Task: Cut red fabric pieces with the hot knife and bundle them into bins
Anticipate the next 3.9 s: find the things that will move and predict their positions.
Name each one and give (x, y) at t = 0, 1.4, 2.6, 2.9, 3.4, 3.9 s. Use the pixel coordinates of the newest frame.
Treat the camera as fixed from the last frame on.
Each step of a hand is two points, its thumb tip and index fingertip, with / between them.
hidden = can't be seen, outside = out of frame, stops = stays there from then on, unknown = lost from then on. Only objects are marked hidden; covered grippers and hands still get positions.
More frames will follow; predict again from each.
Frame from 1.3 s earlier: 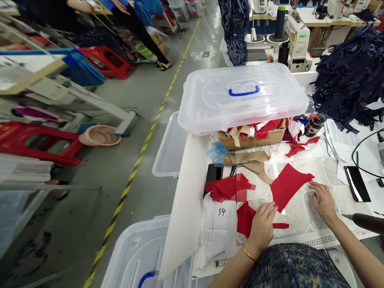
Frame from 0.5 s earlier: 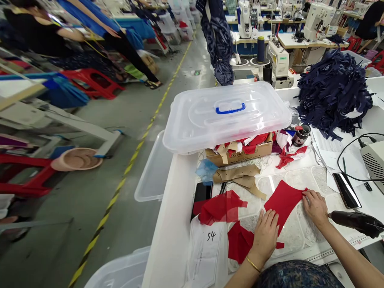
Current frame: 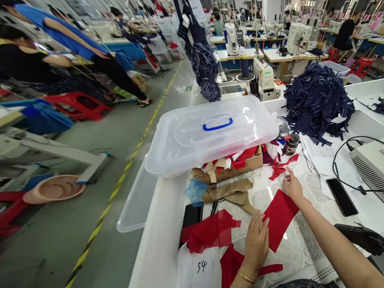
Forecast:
red fabric bundle with long white paper pattern: (282, 166) (270, 216) (275, 202) (274, 208) (274, 211) (274, 212)
left hand: (263, 229)/(269, 218) (275, 225)/(275, 230) (256, 220)/(261, 216) (253, 223)/(261, 219) (252, 228)/(261, 224) (253, 231)/(263, 227)
right hand: (286, 180)/(285, 170) (273, 190)/(276, 180) (270, 202)/(271, 192) (269, 199)/(269, 193) (274, 204)/(269, 200) (274, 200)/(269, 200)

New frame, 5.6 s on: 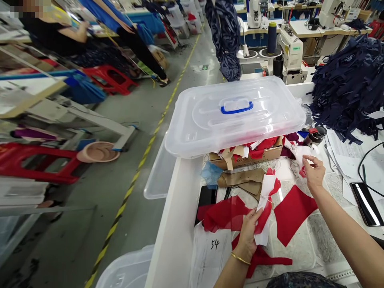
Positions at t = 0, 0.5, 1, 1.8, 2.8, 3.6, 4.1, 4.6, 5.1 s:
clear plastic bin lid with blue handle: (236, 114) (236, 114) (236, 114) (236, 114) (234, 113) (231, 95) (234, 106) (237, 113) (237, 113)
red fabric bundle with long white paper pattern: (266, 204) (266, 205) (270, 203) (285, 164) stops
white paper and red fabric bundle: hidden (320, 166) (323, 166) (294, 191) (277, 177) stops
small crumpled red fabric bundle: hidden hidden hidden hidden hidden (254, 149) (255, 148) (271, 184) (268, 219)
left hand: (265, 207)/(264, 207) (260, 213)/(270, 216) (269, 207)/(270, 209) (283, 191)/(281, 184) (229, 145)/(232, 144) (203, 102)/(217, 111) (218, 127)/(227, 133) (255, 171)/(259, 174) (269, 222)/(268, 216)

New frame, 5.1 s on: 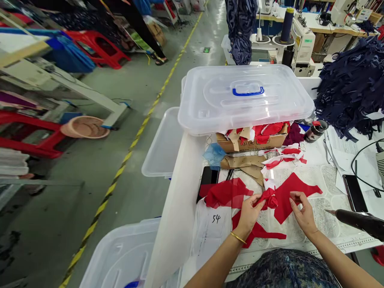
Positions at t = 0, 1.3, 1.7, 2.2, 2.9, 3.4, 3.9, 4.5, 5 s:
clear plastic bin lid with blue handle: (247, 97) (247, 97) (247, 97) (247, 97) (247, 97) (247, 97) (248, 88) (246, 94) (248, 96)
small crumpled red fabric bundle: (268, 198) (259, 135) (266, 136) (260, 133) (258, 139) (258, 139) (258, 139) (258, 139) hidden
red fabric bundle with white tie: hidden hidden hidden hidden hidden hidden (276, 124) (271, 131) (259, 168)
left hand: (268, 200)/(267, 197) (250, 143)/(259, 138) (271, 142)/(269, 130) (256, 139)/(260, 139) (263, 144)/(258, 148) (243, 134)/(240, 134) (217, 100)/(225, 108) (231, 119)/(230, 120) (267, 162)/(267, 166)
right hand: (290, 198)/(288, 195) (276, 213)/(273, 213) (280, 212)/(279, 212) (273, 208)/(273, 209) (272, 196)/(273, 196) (276, 184)/(275, 185) (271, 154)/(270, 154) (265, 130)/(265, 131) (264, 171)/(261, 178)

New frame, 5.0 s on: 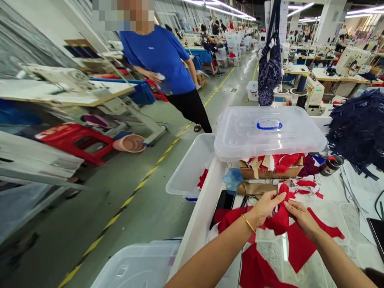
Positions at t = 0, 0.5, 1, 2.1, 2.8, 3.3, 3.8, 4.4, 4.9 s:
red fabric panel with strap: (278, 220) (296, 241) (322, 233) (299, 236) (299, 235) (302, 219) (306, 235) stops
red fabric bundle with white tie: (282, 198) (271, 212) (262, 214) (272, 214) stops
left hand: (289, 193)/(287, 197) (275, 206)/(274, 205) (269, 210)/(261, 205) (284, 243)/(285, 229) (279, 239)/(281, 237) (273, 222)/(277, 220) (294, 266)/(299, 264) (296, 267)/(299, 252) (295, 258)/(296, 241)
right hand: (285, 201)/(280, 209) (298, 235)/(295, 239) (332, 229)/(328, 232) (313, 250)/(311, 243) (316, 242)/(318, 246) (335, 210)/(334, 212) (337, 221)/(338, 218) (345, 226)/(344, 222) (329, 228)/(320, 221)

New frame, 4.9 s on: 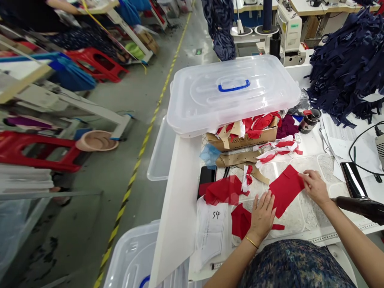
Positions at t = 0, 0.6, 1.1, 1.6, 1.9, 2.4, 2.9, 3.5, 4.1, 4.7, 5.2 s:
red fabric panel with strap: (286, 188) (283, 189) (285, 188) (285, 187) (287, 184) (289, 184) (288, 183) (290, 187) (291, 186) (290, 185) (295, 194)
left hand: (275, 207)/(275, 195) (271, 205)/(272, 193) (276, 213)/(278, 201) (277, 214)/(279, 203) (278, 214)/(280, 202) (278, 213)/(280, 201) (278, 213)/(281, 201) (270, 219)/(270, 208) (265, 223)/(267, 216) (270, 219)/(275, 207) (277, 214)/(276, 205)
right hand: (304, 179)/(297, 175) (293, 170)/(291, 167) (291, 166)/(289, 168) (292, 165)/(291, 166) (311, 163)/(308, 163) (318, 173)/(319, 175) (316, 175)/(318, 177) (325, 182)/(326, 188) (326, 185)/(328, 187) (327, 190)/(333, 190) (335, 192)/(333, 185)

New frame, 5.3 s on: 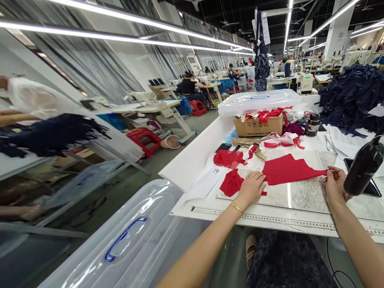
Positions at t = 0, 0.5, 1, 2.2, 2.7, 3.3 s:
red fabric panel with strap: hidden (281, 164) (281, 164) (273, 173) (274, 171) (269, 172)
red fabric panel with strap: (287, 169) (304, 174) (324, 181) (319, 187) stops
left hand: (264, 182)/(266, 177) (263, 182)/(268, 176) (261, 179)/(264, 180) (260, 173)/(266, 169) (257, 173)/(260, 168) (249, 180)/(253, 175)

